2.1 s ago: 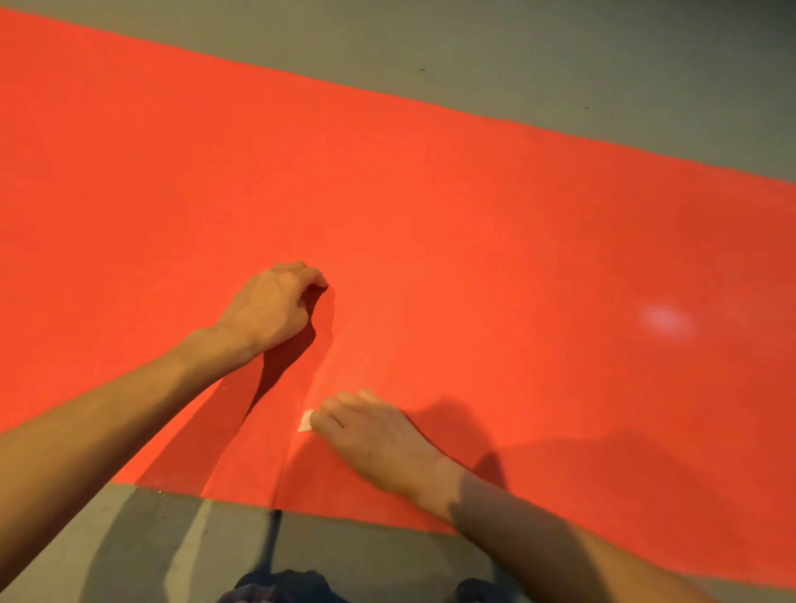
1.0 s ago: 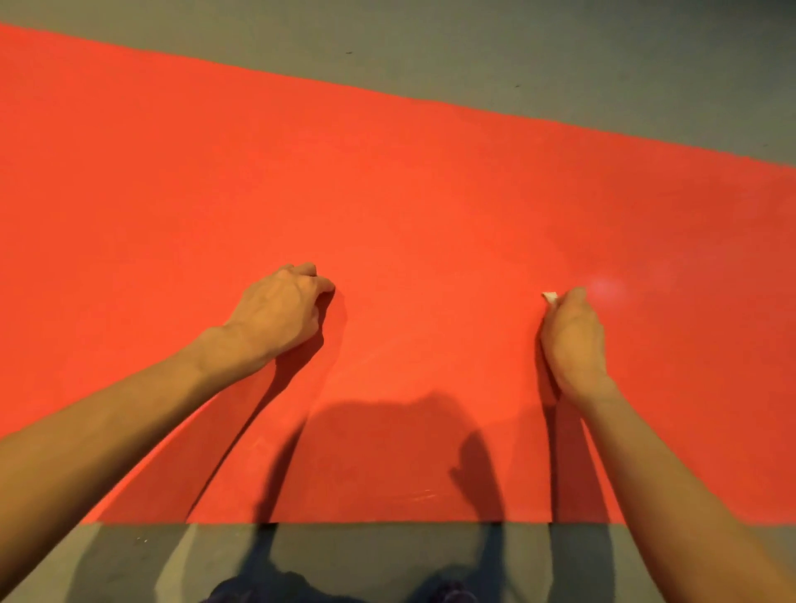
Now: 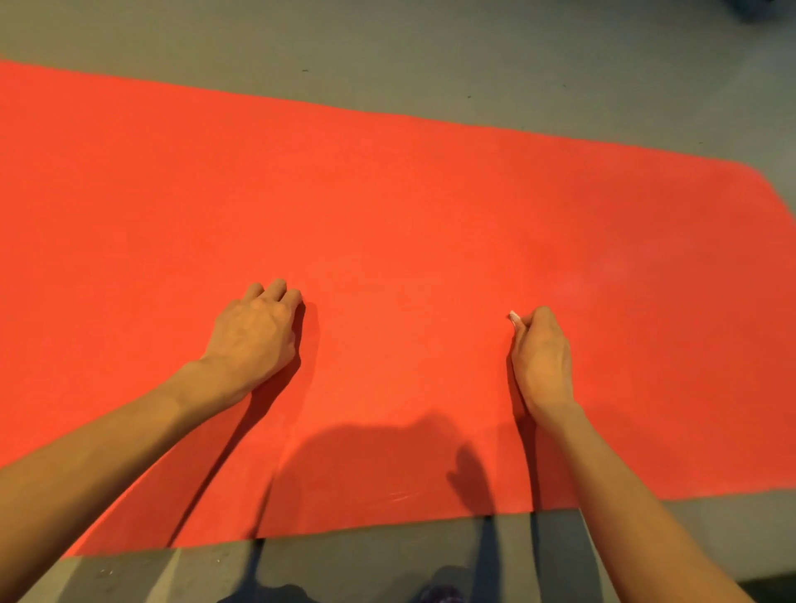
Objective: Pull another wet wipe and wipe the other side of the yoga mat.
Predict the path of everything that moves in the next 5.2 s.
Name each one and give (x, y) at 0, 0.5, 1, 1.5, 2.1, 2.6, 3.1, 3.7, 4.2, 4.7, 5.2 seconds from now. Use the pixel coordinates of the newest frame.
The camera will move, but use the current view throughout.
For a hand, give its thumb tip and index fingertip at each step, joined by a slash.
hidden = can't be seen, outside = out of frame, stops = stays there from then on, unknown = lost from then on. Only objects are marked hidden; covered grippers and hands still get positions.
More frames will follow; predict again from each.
white wet wipe: (514, 317) (439, 341) (540, 343) (375, 451) (310, 477) (540, 428) (456, 454) (606, 414) (548, 410) (443, 415) (468, 250)
red yoga mat: (317, 292) (317, 292) (317, 292) (317, 292) (317, 292) (317, 292) (317, 292) (371, 267) (371, 304) (360, 310) (360, 310)
left hand: (282, 329)/(289, 305) (283, 328)/(290, 303) (276, 334)/(284, 307) (308, 370)/(331, 325) (305, 352)/(337, 322) (306, 363)/(335, 328) (418, 478)/(413, 443) (428, 517)/(427, 497) (392, 579)/(396, 564) (395, 424)/(380, 422) (345, 250)/(360, 222)
right hand: (519, 316)/(528, 330) (449, 347)/(446, 346) (546, 345)/(555, 360) (381, 447)/(391, 455) (331, 497)/(319, 498) (549, 431)/(555, 445) (465, 456)/(475, 464) (613, 417)/(624, 436) (548, 413)/(564, 423) (453, 427)/(466, 427) (470, 245)/(485, 249)

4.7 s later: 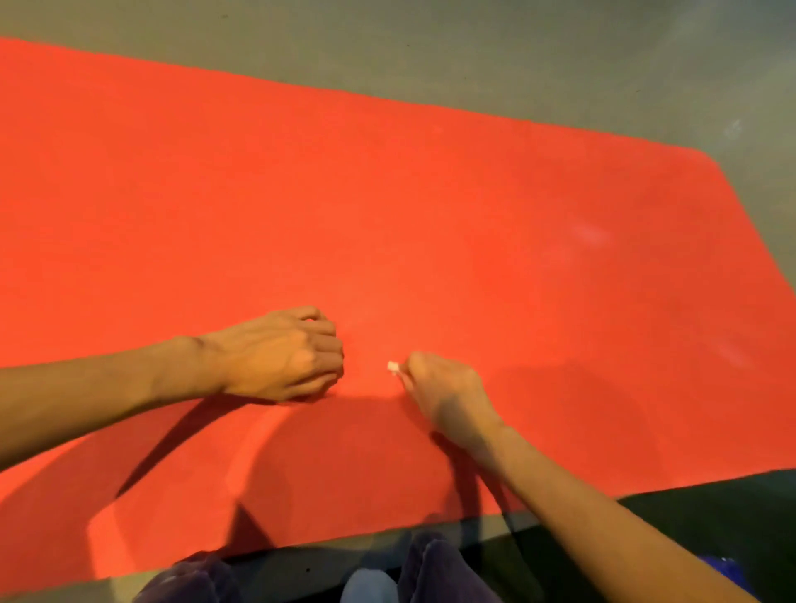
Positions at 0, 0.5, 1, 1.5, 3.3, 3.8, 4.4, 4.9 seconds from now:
white wet wipe: (393, 367) (410, 204) (411, 112) (271, 87) (292, 146) (405, 152) (421, 214) (315, 289)
left hand: (341, 376)/(328, 377) (280, 210)/(295, 181) (265, 149)/(245, 115) (259, 144)/(242, 109) (248, 139)/(241, 107) (253, 149)/(247, 119) (252, 234)/(254, 203) (246, 237)/(257, 222)
right hand: (404, 378)/(414, 375) (411, 199)/(427, 203) (415, 104)/(429, 104) (275, 82)/(280, 80) (318, 133)/(316, 137) (409, 145)/(421, 148) (430, 235)/(432, 219) (317, 307)/(320, 301)

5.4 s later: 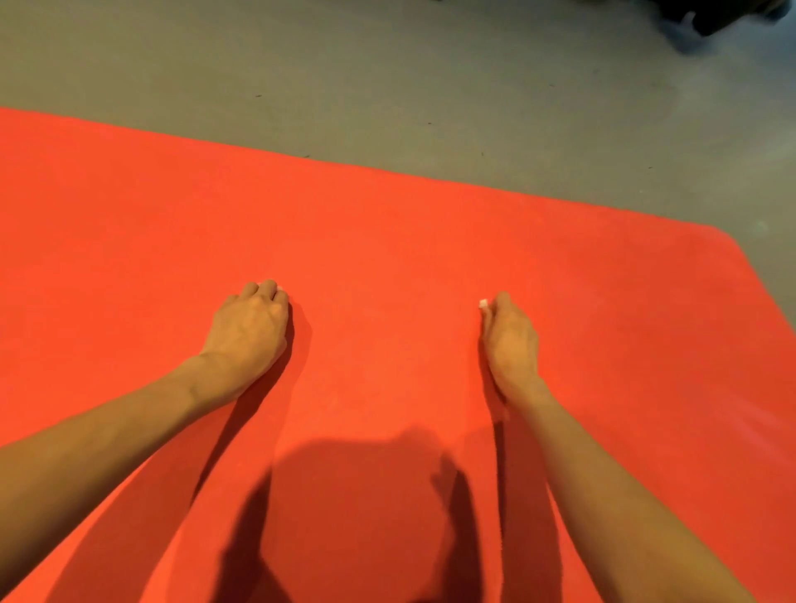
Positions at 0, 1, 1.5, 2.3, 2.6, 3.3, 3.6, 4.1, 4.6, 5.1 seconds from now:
white wet wipe: (484, 303) (524, 331) (310, 397) (343, 423) (498, 410) (388, 449) (563, 465) (522, 478) (606, 533) (636, 532)
red yoga mat: (317, 354) (317, 354) (317, 354) (317, 354) (317, 354) (317, 354) (317, 354) (317, 354) (317, 354) (347, 334)
left hand: (264, 321)/(272, 299) (271, 312)/(273, 298) (274, 316)/(273, 297) (320, 377)/(332, 344) (313, 396)/(345, 355) (306, 418)/(333, 365) (295, 418)/(328, 368) (335, 446)/(345, 404) outside/(461, 561) outside
right hand: (489, 304)/(494, 313) (530, 331)/(539, 335) (320, 402)/(323, 404) (351, 437)/(348, 434) (505, 422)/(509, 420) (396, 471)/(392, 462) (566, 485)/(563, 480) (534, 501)/(531, 496) (611, 554)/(613, 562) (640, 546)/(634, 552)

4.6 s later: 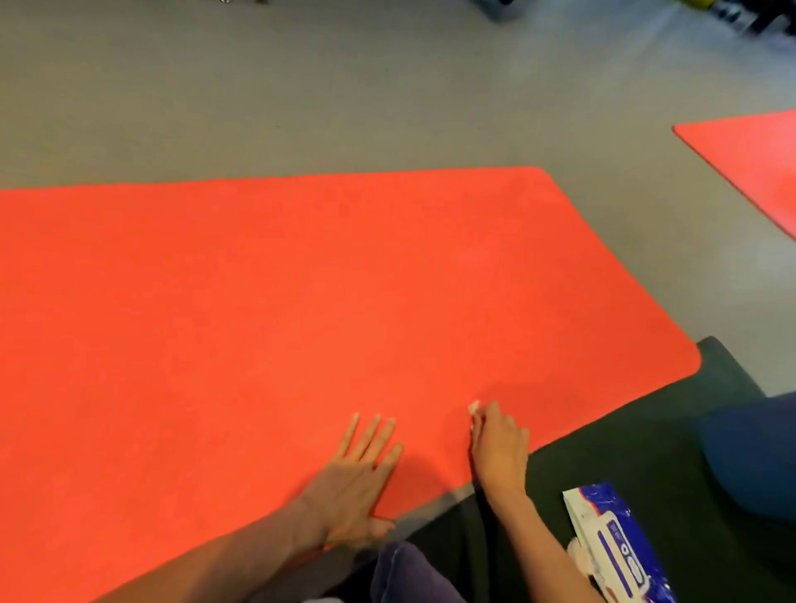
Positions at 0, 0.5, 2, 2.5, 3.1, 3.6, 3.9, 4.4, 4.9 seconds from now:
white wet wipe: (474, 408) (487, 397) (364, 368) (364, 329) (328, 326) (283, 350) (170, 450) (174, 421) (233, 306)
red yoga mat: (249, 329) (248, 326) (146, 308) (139, 311) (141, 310) (154, 355) (157, 350) stops
left hand: (381, 538)/(379, 464) (402, 498)/(421, 487) (127, 534)/(180, 437) (146, 507)/(176, 453) (196, 470)/(206, 461) (210, 533)/(193, 528) (90, 464)/(109, 431) (43, 479)/(85, 424) (32, 436)/(71, 417)
right hand: (479, 420)/(481, 425) (490, 405)/(488, 411) (376, 375)/(373, 380) (372, 334)/(374, 340) (337, 327)/(342, 330) (285, 352)/(294, 353) (185, 457)/(175, 456) (191, 428)/(184, 424) (248, 307)/(245, 307)

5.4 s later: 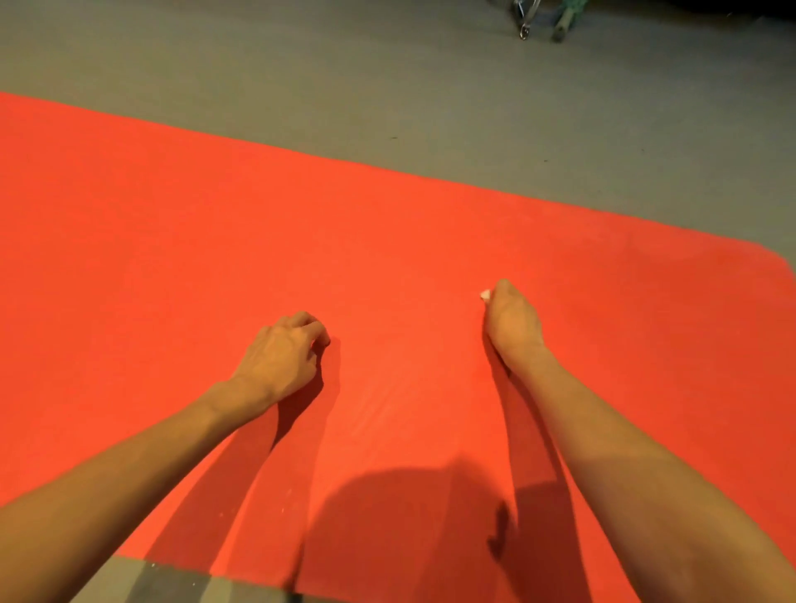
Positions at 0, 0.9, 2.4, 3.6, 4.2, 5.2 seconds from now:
white wet wipe: (485, 296) (398, 297) (576, 200) (533, 216) (533, 224) (562, 228)
left hand: (303, 352)/(327, 337) (353, 294)/(368, 279) (411, 236)/(399, 215) (411, 232)/(400, 210) (409, 232)/(400, 208) (409, 231)/(406, 211)
right hand: (496, 299)/(498, 296) (407, 296)/(405, 299) (586, 201)/(585, 203) (540, 227)/(538, 221) (542, 227)/(541, 236) (570, 225)/(574, 229)

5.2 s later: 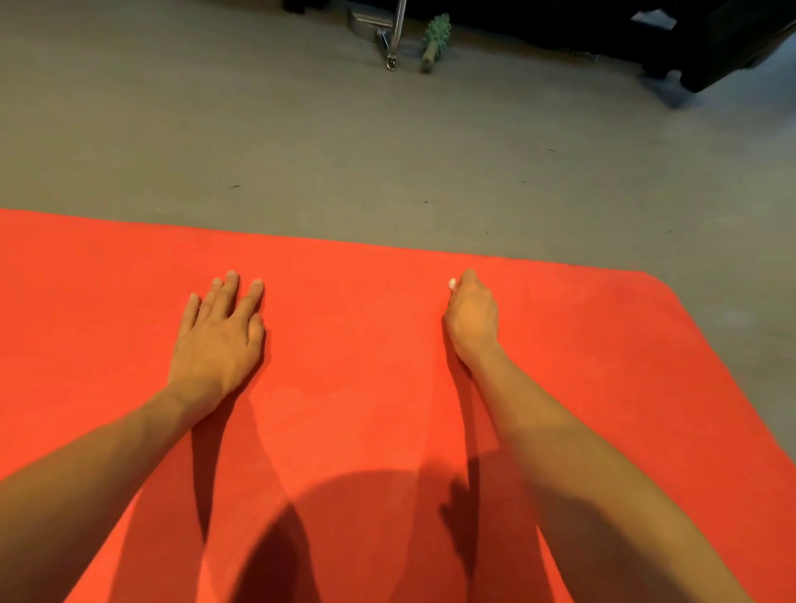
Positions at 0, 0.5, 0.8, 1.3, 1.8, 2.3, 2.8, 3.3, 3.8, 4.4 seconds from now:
white wet wipe: (453, 285) (323, 392) (464, 371) (318, 530) (513, 402) (463, 410) (349, 470) (426, 465) (482, 458) (492, 468)
left hand: (255, 319)/(253, 287) (262, 374)/(277, 337) (256, 414)/(252, 386) (268, 546)/(287, 500) (281, 501)/(274, 455) (283, 497)/(268, 441) (286, 495)/(271, 440) (297, 491)/(282, 434) (287, 559)/(275, 492) (263, 579)/(269, 497)
right hand: (461, 282)/(466, 284) (337, 395)/(335, 396) (475, 379)/(474, 375) (341, 536)/(338, 525) (529, 410)/(526, 409) (470, 420)/(469, 421) (355, 470)/(363, 466) (439, 467)/(449, 464) (486, 468)/(498, 463) (508, 471)/(502, 467)

